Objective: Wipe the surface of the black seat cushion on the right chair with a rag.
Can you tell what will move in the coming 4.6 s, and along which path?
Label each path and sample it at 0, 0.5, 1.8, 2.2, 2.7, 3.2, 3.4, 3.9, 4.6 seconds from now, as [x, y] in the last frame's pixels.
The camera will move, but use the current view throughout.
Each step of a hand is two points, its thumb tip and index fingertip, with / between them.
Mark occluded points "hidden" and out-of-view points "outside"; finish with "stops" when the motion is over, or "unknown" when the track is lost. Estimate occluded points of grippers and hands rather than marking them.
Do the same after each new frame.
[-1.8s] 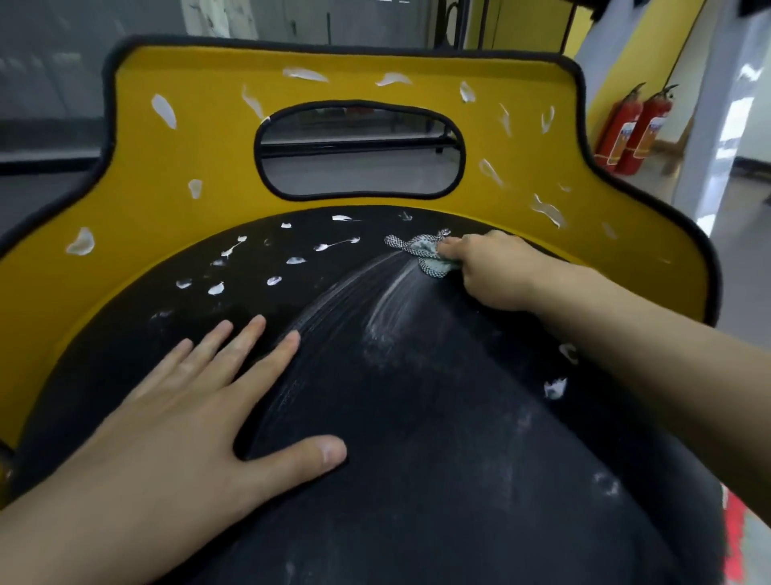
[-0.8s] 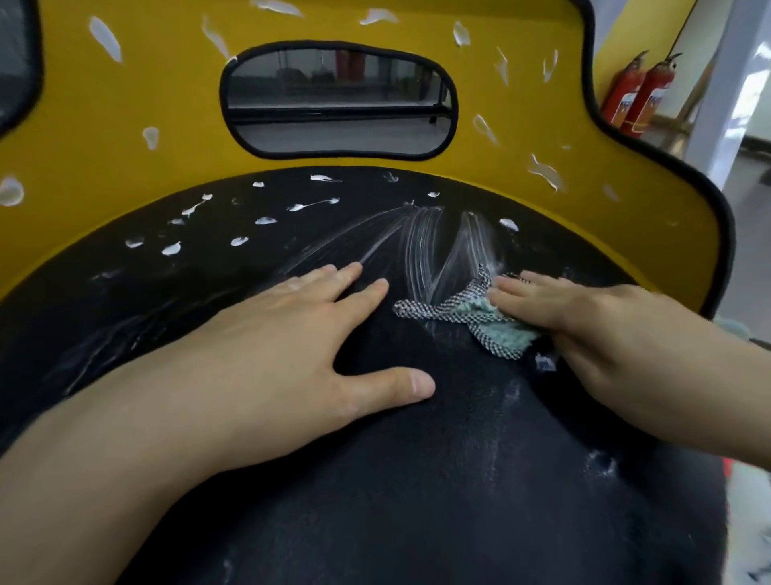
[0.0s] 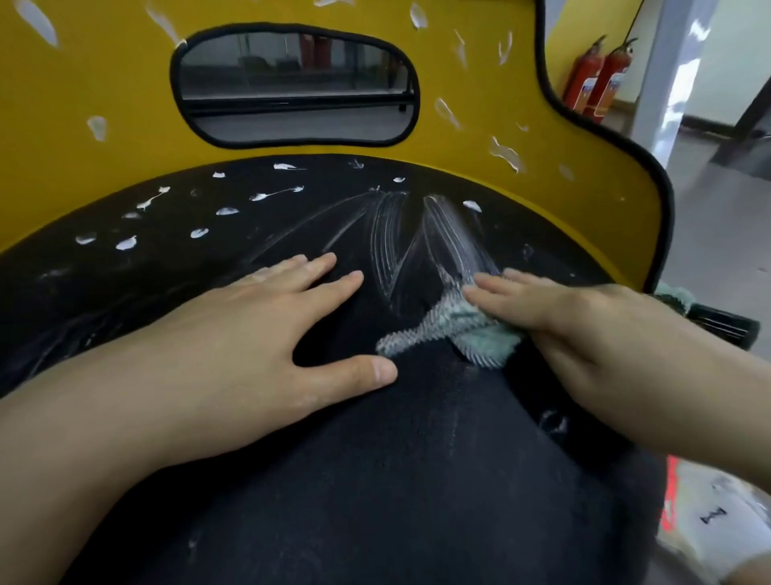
green rag with checkered trim: [470, 326] [483, 347] [502, 422] [433, 414] [446, 295] [430, 284] [362, 388] [441, 288] [418, 302]
left hand: [403, 374]/[386, 248] [485, 481]/[427, 276] outside/[463, 325] outside/[431, 316] outside/[355, 301] outside/[342, 302] outside/[360, 326] outside/[343, 304] outside/[349, 310]
right hand: [503, 318]/[446, 279] [562, 329]/[465, 289] [561, 436]/[490, 356] [490, 431]/[418, 337] [498, 298]/[456, 251] [451, 301]/[428, 263] [421, 396]/[368, 322] [484, 288]/[443, 245] [461, 304]/[415, 255]

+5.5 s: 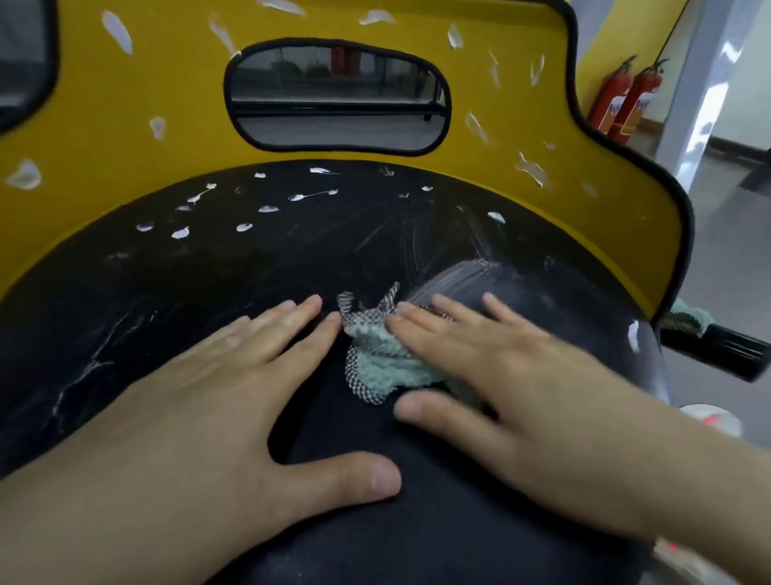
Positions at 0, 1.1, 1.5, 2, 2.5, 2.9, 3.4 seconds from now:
green rag with checkered trim: [379, 353] [565, 320] [583, 327] [610, 301] [637, 300] [579, 339] [517, 318]
left hand: [414, 533]/[367, 283] [452, 474]/[427, 323] [468, 480]/[444, 326] outside/[625, 321] outside/[654, 341] [770, 583]/[627, 337] [543, 534]/[490, 326]
right hand: [409, 390]/[380, 301] [621, 332]/[580, 276] [641, 349]/[600, 285] [660, 327]/[634, 264] [689, 334]/[659, 278] [653, 375]/[603, 292] [594, 322]/[528, 272]

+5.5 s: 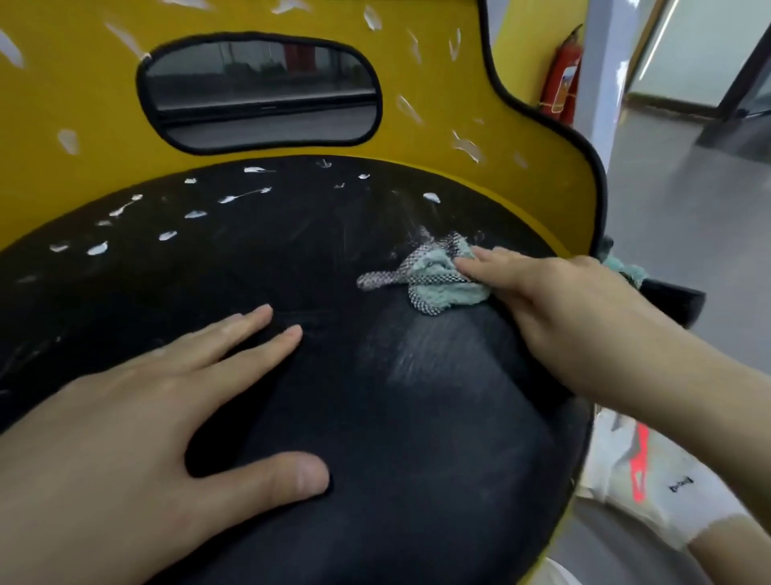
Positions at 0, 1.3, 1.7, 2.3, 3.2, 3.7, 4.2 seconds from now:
green rag with checkered trim: [441, 276] [324, 333] [285, 341] [406, 213] [417, 189] [407, 183] [363, 197]
left hand: [309, 497]/[309, 357] [246, 543]/[259, 280] [221, 482]/[264, 291] [174, 469]/[237, 300] [179, 455]/[233, 288] unknown
right hand: [494, 298]/[425, 256] [391, 353]/[343, 322] [343, 332]/[300, 326] [445, 228]/[406, 206] [456, 198]/[424, 183] [448, 185]/[419, 169] [404, 209]/[365, 190]

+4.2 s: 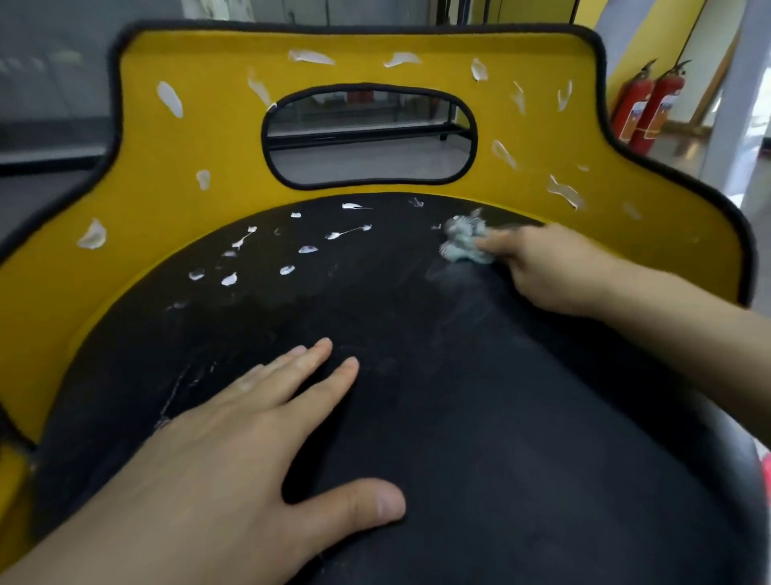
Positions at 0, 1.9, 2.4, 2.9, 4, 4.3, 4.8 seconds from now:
green rag with checkered trim: [465, 240] hidden [258, 269] [266, 245] [281, 233] [243, 317] [217, 295]

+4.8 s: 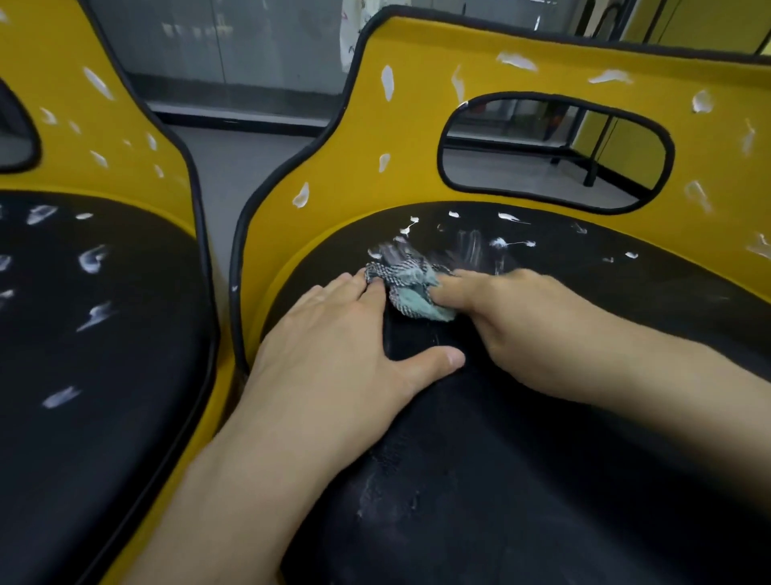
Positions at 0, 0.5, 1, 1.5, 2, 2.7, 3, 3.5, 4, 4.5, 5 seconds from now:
green rag with checkered trim: [410, 280] [364, 247] [366, 232] [382, 217] [394, 217] [400, 207] [400, 263] [387, 250] [415, 234] [431, 216] [429, 249]
left hand: [471, 339]/[386, 243] [468, 332]/[383, 235] [470, 334]/[382, 234] [463, 329]/[361, 233] [469, 327]/[370, 227] [471, 329]/[374, 227] [484, 319]/[376, 228] [491, 321]/[378, 233] [493, 315]/[382, 233] [480, 289]/[398, 224] [475, 289]/[397, 221]
right hand: [472, 306]/[417, 291] [418, 261]/[370, 239] [413, 243]/[370, 220] [428, 231]/[392, 205] [446, 222]/[402, 206] [443, 216]/[407, 201] [460, 254]/[404, 241] [449, 252]/[391, 236] [452, 242]/[421, 224] [458, 227]/[442, 221] [464, 255]/[432, 237]

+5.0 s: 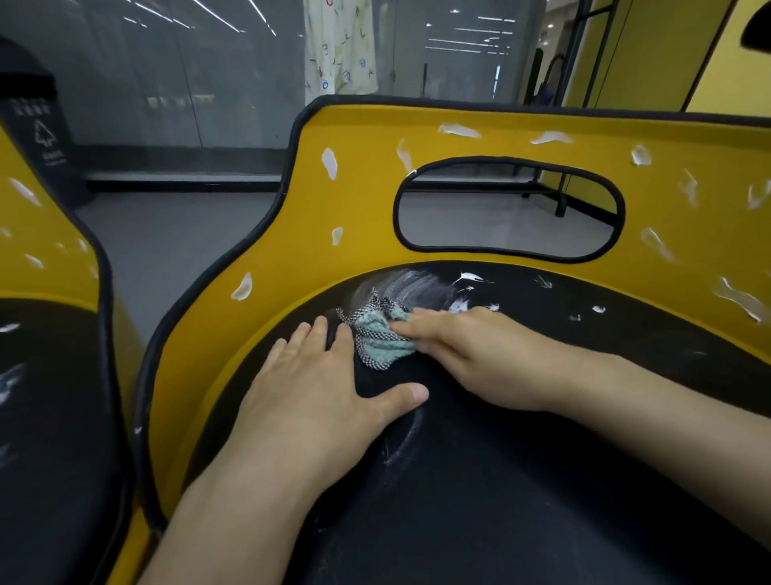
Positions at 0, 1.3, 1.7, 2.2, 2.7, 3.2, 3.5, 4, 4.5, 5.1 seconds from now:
green rag with checkered trim: [382, 330] [415, 326] [408, 350] [412, 303] [416, 311] [424, 315] [420, 318] [438, 313] [423, 299] [439, 274]
left hand: [428, 379]/[347, 303] [449, 416]/[349, 317] [446, 414]/[349, 317] [451, 409]/[348, 312] stops
right hand: [418, 336]/[385, 316] [435, 355]/[423, 306] [449, 398]/[419, 339] [427, 344]/[422, 303] [440, 348]/[426, 306] [461, 346]/[437, 304] [455, 354]/[429, 309] [481, 316]/[442, 289] [475, 309]/[430, 286] [465, 289]/[447, 264]

